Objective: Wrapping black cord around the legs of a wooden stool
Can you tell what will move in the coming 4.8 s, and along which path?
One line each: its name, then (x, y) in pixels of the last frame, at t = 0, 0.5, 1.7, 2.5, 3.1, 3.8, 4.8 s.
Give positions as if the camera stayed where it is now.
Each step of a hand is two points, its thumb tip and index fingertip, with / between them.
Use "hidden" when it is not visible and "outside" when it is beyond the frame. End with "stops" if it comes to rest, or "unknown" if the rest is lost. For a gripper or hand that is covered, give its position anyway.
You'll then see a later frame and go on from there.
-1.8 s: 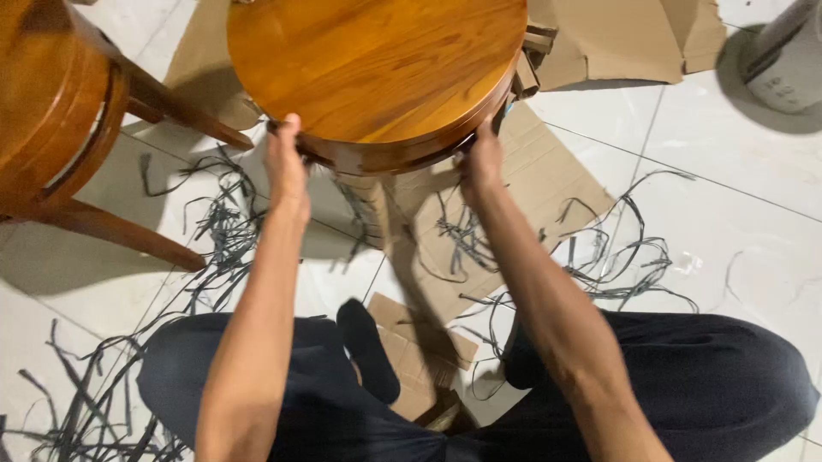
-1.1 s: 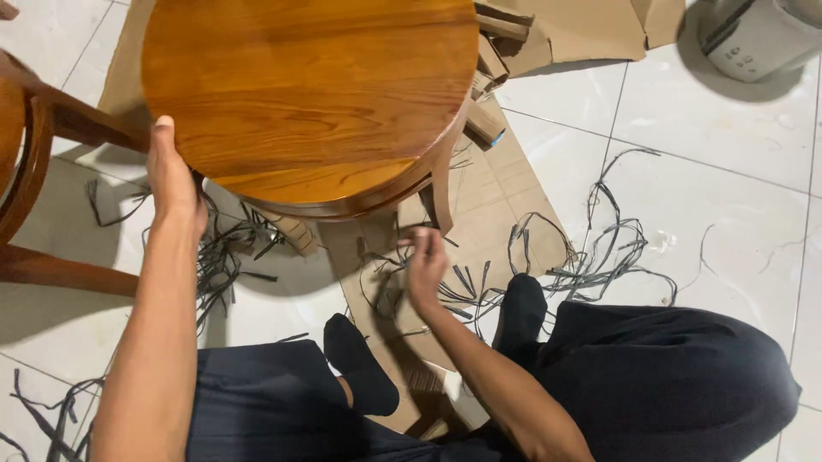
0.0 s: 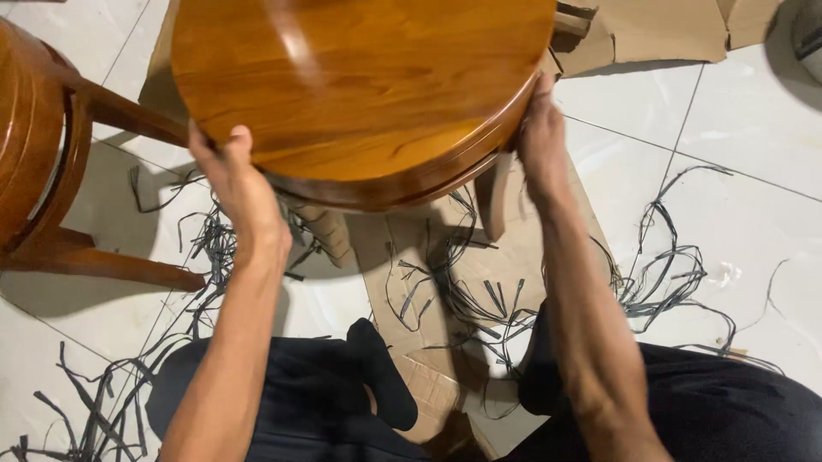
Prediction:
round-seat wooden chair: (362, 80) (388, 94) (388, 84) (353, 78) stops
folded cardboard sleeve: hidden hidden (537, 134) (609, 185) (503, 231) (518, 217) (493, 194)
black cord piece: hidden hidden (566, 141) (664, 61) (514, 176) (542, 124) (531, 147)
left hand: (249, 125)/(196, 109) (299, 192)/(244, 179) (441, 197)/(426, 133) (538, 261)/(557, 243) (528, 241)/(522, 205) (508, 223)/(502, 215) (469, 195)/(448, 191)
right hand: (549, 74)/(505, 109) (580, 78)/(532, 111) (534, 148)/(534, 153) (655, 144)/(659, 121) (538, 232)/(531, 225) (576, 173)/(571, 164) (523, 193)/(530, 168)

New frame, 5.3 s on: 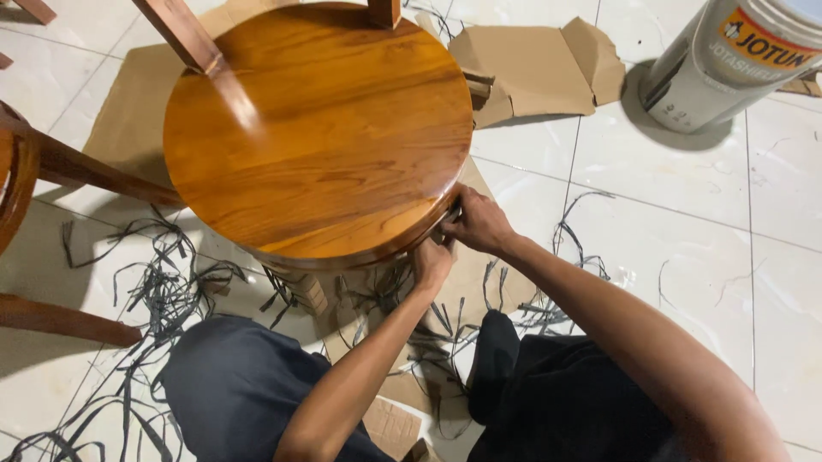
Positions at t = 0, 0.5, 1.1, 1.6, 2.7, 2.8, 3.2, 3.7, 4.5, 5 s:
round-seat wooden chair: (317, 132) (317, 132) (317, 132) (317, 132) (324, 121) (325, 117) (334, 116) (337, 123) (333, 138) (328, 142)
folded cardboard sleeve: (441, 237) (443, 241) (441, 243) (445, 245) (412, 276) (412, 276) (410, 280) (407, 286) (404, 301) (403, 302)
left hand: (445, 240)/(438, 230) (443, 257)/(438, 245) (438, 255)/(435, 247) (445, 243)/(433, 236) (267, 191)/(232, 209) (260, 195)/(228, 210) (272, 180)/(244, 194) (259, 186)/(222, 200) (299, 288)/(268, 289) (309, 291)/(314, 284)
right hand: (437, 229)/(453, 205) (434, 231)/(455, 204) (430, 229)/(452, 202) (430, 232)/(445, 214) (397, 242)/(412, 234) (398, 241)/(413, 234) (399, 243)/(410, 233) (397, 248)/(412, 232) (379, 284)/(400, 278) (381, 289)/(396, 279)

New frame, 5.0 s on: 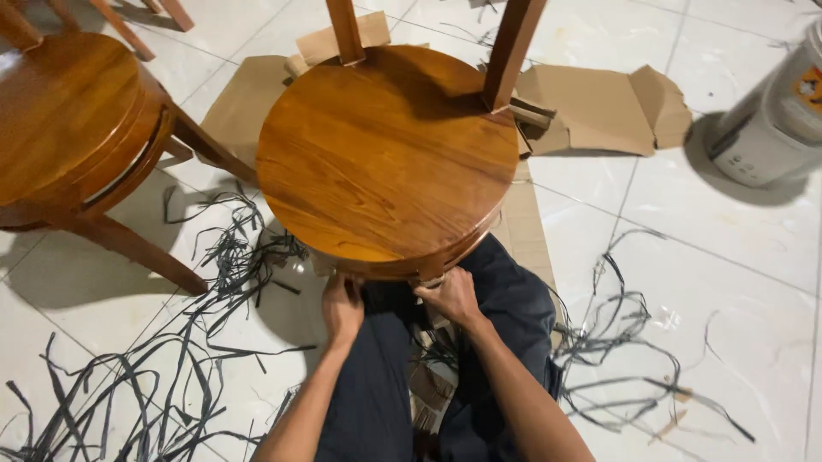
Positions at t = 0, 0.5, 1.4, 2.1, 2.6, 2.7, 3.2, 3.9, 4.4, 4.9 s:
folded cardboard sleeve: (434, 305) (431, 304) (427, 307) (414, 309) (414, 305) (417, 304) (417, 309) (424, 307) stops
left hand: (353, 283)/(358, 278) (406, 317)/(391, 290) (419, 296)/(415, 295) (390, 288)/(398, 279) (391, 305)/(396, 297) (390, 304)/(394, 296) (389, 298)/(388, 291) (399, 290)/(395, 279) (395, 297)/(402, 297) (394, 311)/(389, 290)
right hand: (416, 290)/(430, 284) (417, 287)/(427, 266) (411, 291)/(429, 280) (413, 292)/(422, 285) (416, 282)/(426, 265) (419, 282)/(431, 268) (409, 284)/(445, 248) (416, 286)/(452, 252) (424, 292)/(442, 252) (426, 287)/(439, 254)

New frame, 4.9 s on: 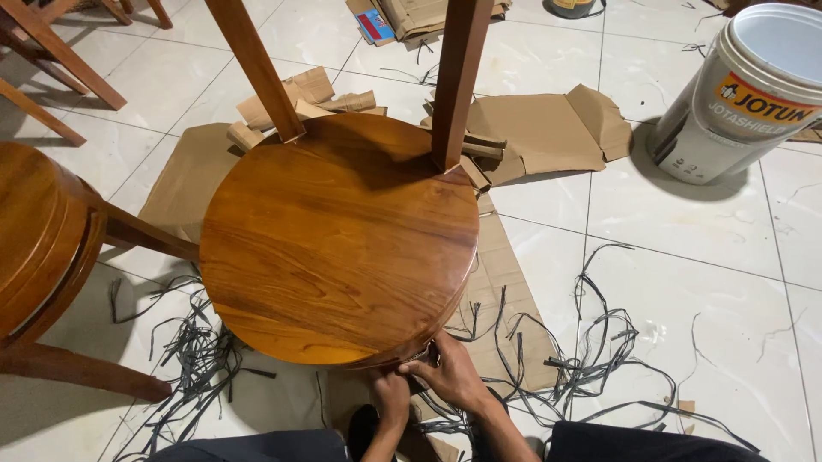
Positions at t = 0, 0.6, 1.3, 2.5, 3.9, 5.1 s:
folded cardboard sleeve: (415, 377) (409, 376) (416, 380) (412, 376) (414, 360) (411, 356)
black cord piece: hidden hidden (408, 376) (411, 380) (406, 369) (412, 359)
left hand: (379, 380)/(370, 357) (376, 401)/(373, 389) (402, 384)/(411, 397) (412, 395)/(412, 422) (394, 363)/(411, 367) (418, 343)/(401, 348)
right hand: (405, 371)/(412, 328) (402, 371)/(414, 327) (406, 368)/(434, 361) (422, 370)/(422, 384) (414, 375)/(408, 387) (414, 375)/(412, 369)

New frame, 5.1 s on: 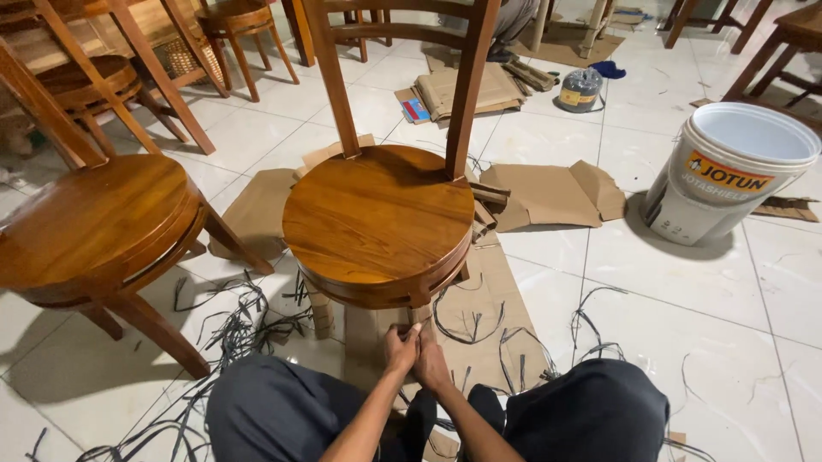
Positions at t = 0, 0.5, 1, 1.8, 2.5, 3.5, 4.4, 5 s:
left hand: (419, 319)/(406, 328) (418, 328)/(416, 336) (416, 322)/(423, 332) (405, 354)/(412, 348) (395, 342)/(408, 345) (405, 354)/(410, 349) (390, 325)/(399, 331) (398, 330)/(405, 330)
right hand: (414, 340)/(413, 340) (415, 334)/(406, 333) (417, 336)/(417, 348) (403, 319)/(404, 321) (406, 318)/(407, 318) (408, 318)/(407, 322) stops

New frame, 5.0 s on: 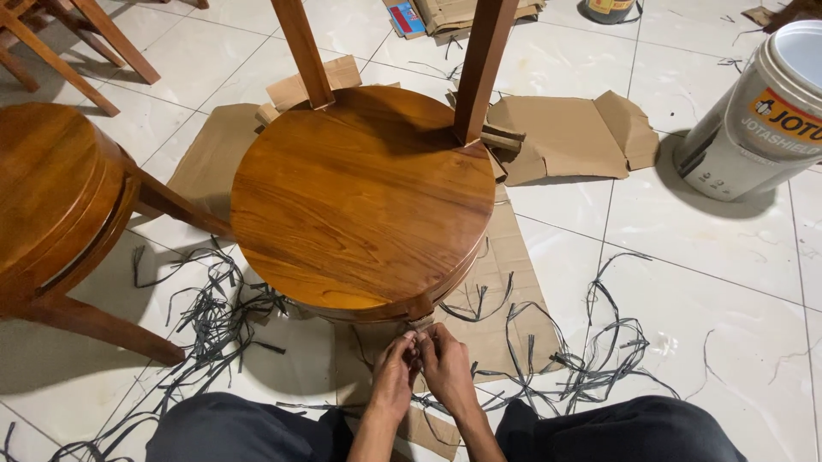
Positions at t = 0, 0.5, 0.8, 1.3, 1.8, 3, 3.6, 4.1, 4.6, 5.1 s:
left hand: (405, 338)/(414, 337) (409, 350)/(419, 333) (411, 347)/(413, 354) (394, 333)/(394, 340) (382, 323)/(383, 325) (416, 335)/(412, 343) (417, 327)/(419, 333) (416, 331)/(414, 331) stops
right hand: (423, 338)/(420, 347) (421, 339)/(420, 346) (419, 344)/(421, 349) (419, 346)/(422, 352) (436, 333)/(432, 327) (433, 334)/(425, 337) (416, 350)/(409, 354) (424, 329)/(433, 322) (421, 340)/(414, 338) (416, 342)/(413, 345)

